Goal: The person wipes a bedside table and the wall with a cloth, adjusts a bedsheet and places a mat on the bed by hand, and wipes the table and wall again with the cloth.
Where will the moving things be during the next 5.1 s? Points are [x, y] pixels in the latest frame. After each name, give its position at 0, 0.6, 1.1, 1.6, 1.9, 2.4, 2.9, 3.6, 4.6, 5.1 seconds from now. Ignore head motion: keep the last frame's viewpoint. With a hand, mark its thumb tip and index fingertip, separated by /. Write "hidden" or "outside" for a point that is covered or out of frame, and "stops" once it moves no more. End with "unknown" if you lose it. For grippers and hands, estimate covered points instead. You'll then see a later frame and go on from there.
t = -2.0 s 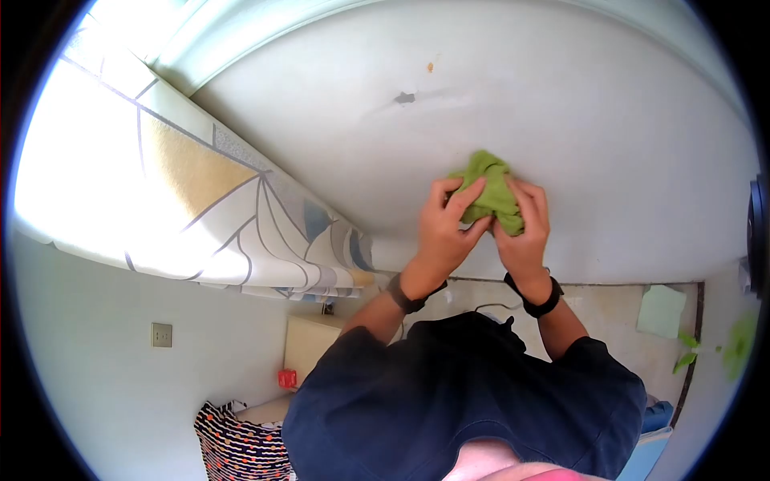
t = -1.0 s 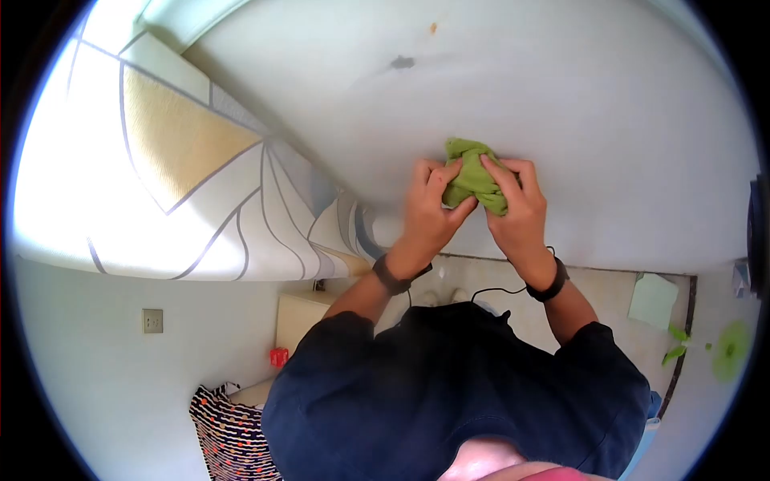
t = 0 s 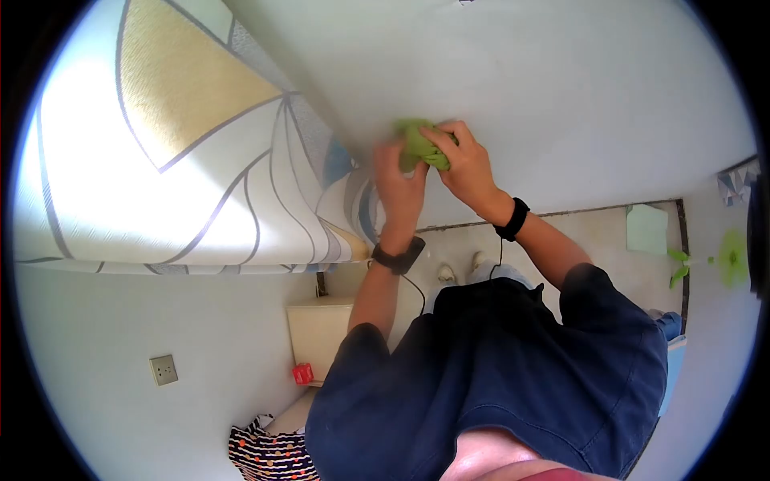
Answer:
green cloth: [420, 144] [580, 85] [635, 128] [659, 63] [647, 94] [582, 143] [604, 100] [590, 83] [553, 146] [684, 107]
left hand: [424, 161]/[408, 142] [574, 103]/[579, 69] [628, 142]/[636, 117] [646, 64]/[658, 37] [638, 111]/[652, 83] [577, 158]/[579, 135] [596, 116]/[605, 86] [578, 102]/[583, 69] [549, 158]/[549, 136] [678, 121]/[689, 100]
right hand: [439, 155]/[425, 129] [583, 105]/[595, 75] [632, 138]/[641, 124] [660, 66]/[676, 48] [645, 105]/[655, 86] [585, 149]/[591, 133] [606, 111]/[616, 91] [591, 96]/[600, 77] [559, 152]/[561, 138] [679, 117]/[690, 108]

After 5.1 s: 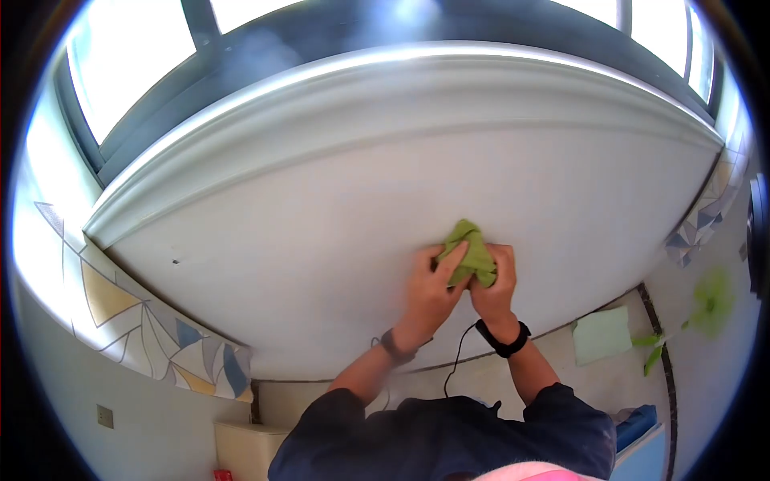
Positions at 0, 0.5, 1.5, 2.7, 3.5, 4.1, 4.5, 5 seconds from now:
green cloth: [469, 253] [493, 286] [536, 268] [514, 280] [514, 272] [492, 256] [569, 126] [480, 143]
left hand: [466, 273]/[464, 243] [488, 299]/[487, 276] [528, 281]/[536, 257] [511, 291]/[509, 271] [511, 285]/[509, 260] [484, 270]/[479, 239] [558, 155]/[567, 105] [464, 168]/[472, 112]
right hand: [471, 265]/[480, 248] [493, 293]/[499, 278] [534, 277]/[541, 265] [518, 283]/[522, 270] [517, 274]/[521, 263] [495, 260]/[501, 235] [565, 153]/[585, 108] [480, 170]/[495, 120]

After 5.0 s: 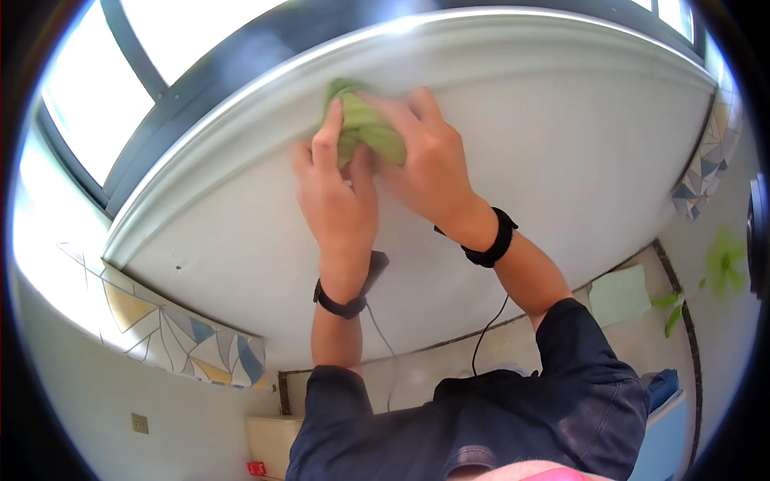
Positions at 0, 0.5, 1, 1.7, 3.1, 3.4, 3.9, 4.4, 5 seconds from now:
green cloth: [362, 123] [498, 82] [621, 123] [525, 267] [313, 460] [292, 463] [274, 451] stops
blue bedsheet: [661, 388] [661, 388] [661, 388] [661, 388] [661, 388] [661, 388] outside outside outside
left hand: [359, 147]/[339, 99] [510, 99]/[515, 58] [619, 119]/[620, 93] [535, 280]/[522, 270] [309, 465]/[306, 466] [290, 468]/[289, 471] outside outside outside
right hand: [376, 146]/[365, 99] [526, 103]/[529, 63] [631, 122]/[634, 101] [536, 278]/[530, 261] [311, 465]/[300, 461] [290, 466]/[280, 464] [286, 469]/[280, 464] outside outside

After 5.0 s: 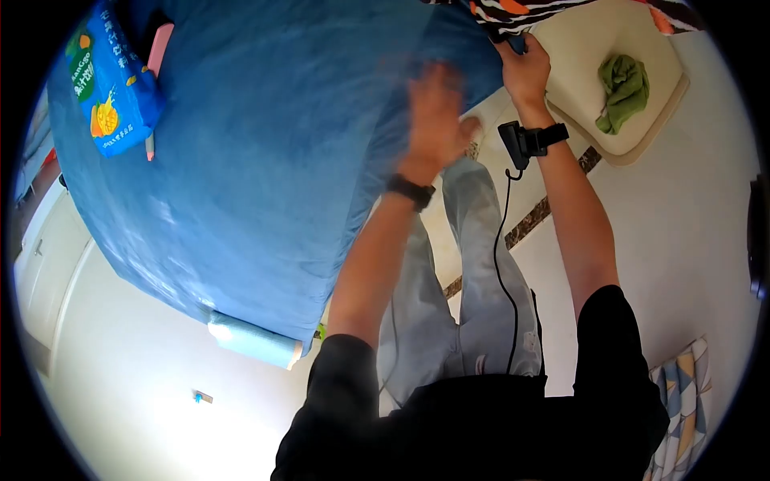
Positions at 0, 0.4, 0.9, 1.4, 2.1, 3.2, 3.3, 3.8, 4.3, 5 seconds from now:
blue bedsheet: [259, 150] [257, 145] [246, 152] [219, 155] [200, 139] [221, 154] [211, 157] [231, 165] [238, 157] [240, 156]
left hand: [467, 104]/[458, 77] [465, 107]/[454, 73] [451, 195]/[456, 182] [322, 65]/[311, 49] outside outside [417, 78]/[424, 30] [298, 2]/outside [334, 112]/[331, 87] [431, 106]/[418, 62]
right hand: [496, 37]/[509, 39] [504, 55]/[512, 48] [429, 36]/[426, 12] outside outside outside outside outside [304, 13]/outside [506, 134]/[506, 132]

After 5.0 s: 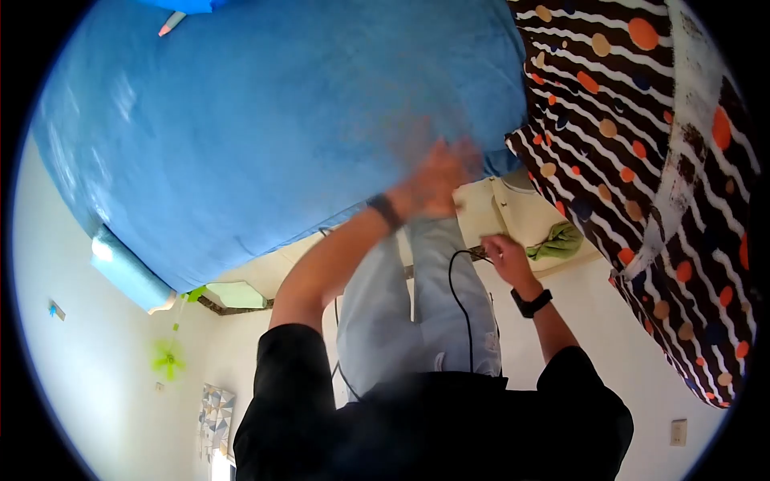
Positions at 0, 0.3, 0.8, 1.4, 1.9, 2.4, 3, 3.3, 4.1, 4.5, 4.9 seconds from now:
blue bedsheet: [277, 120] [278, 118] [289, 113] [290, 122] [280, 147] [261, 186] [271, 193] [267, 197] [229, 218] [220, 226] [226, 219]
left hand: [462, 205]/[475, 171] [452, 178]/[464, 165] [476, 225]/[475, 223] [490, 191]/[503, 157] [350, 225]/[353, 217] [241, 262]/[254, 250] [242, 260]/[247, 261] [223, 273]/[228, 266] [212, 278]/[219, 273] [195, 289]/[203, 290] [201, 276]/[210, 281]
right hand: [487, 245]/[486, 242] [489, 160]/[486, 146] [535, 152]/[525, 136] [513, 186]/[506, 173] [427, 180]/[429, 186] [423, 189]/[429, 190] [430, 196]/[437, 203] [386, 218]/[390, 226] [235, 259]/[249, 263] stops

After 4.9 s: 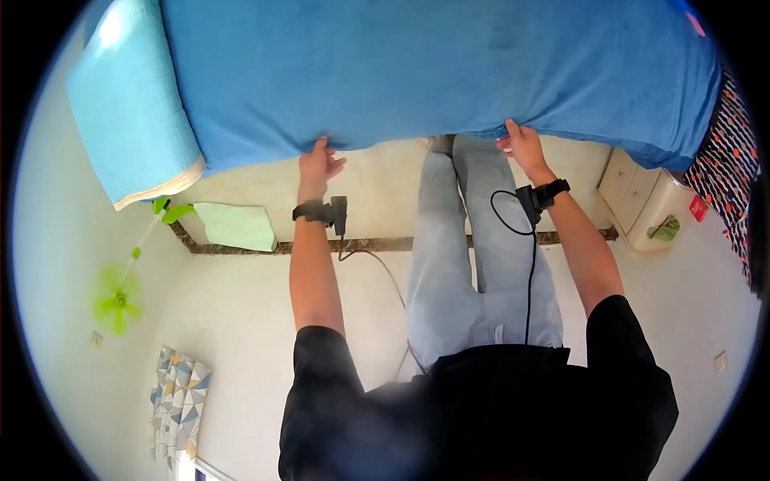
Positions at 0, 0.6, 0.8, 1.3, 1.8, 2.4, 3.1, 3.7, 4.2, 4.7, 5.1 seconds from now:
blue bedsheet: [421, 70] [415, 73] [413, 71] [401, 63] [386, 15] stops
light blue folded mat: [132, 106] [132, 106] [132, 106] [132, 106] [132, 106] [136, 138] [159, 128] [144, 142] [186, 118] [174, 122] [132, 114]
left hand: [319, 134]/[329, 149] [306, 117]/[313, 117] [316, 95]/[312, 86] [441, 202]/[446, 189] [320, 189]/[323, 179] [152, 182]/[144, 174] [112, 185]/[123, 178] [152, 229]/[159, 218] [176, 206]/[183, 199] [139, 196]/[148, 186] [78, 194]/[89, 176]
right hand: [503, 122]/[502, 141] [390, 187]/[383, 171] [426, 250]/[435, 246] [413, 70]/[406, 44] [409, 165]/[409, 163] [182, 149]/[192, 136] [175, 137]/[195, 125] [180, 129]/[207, 112] [258, 85]/[278, 78] [209, 83]/[229, 71] [182, 18]/[226, 6]

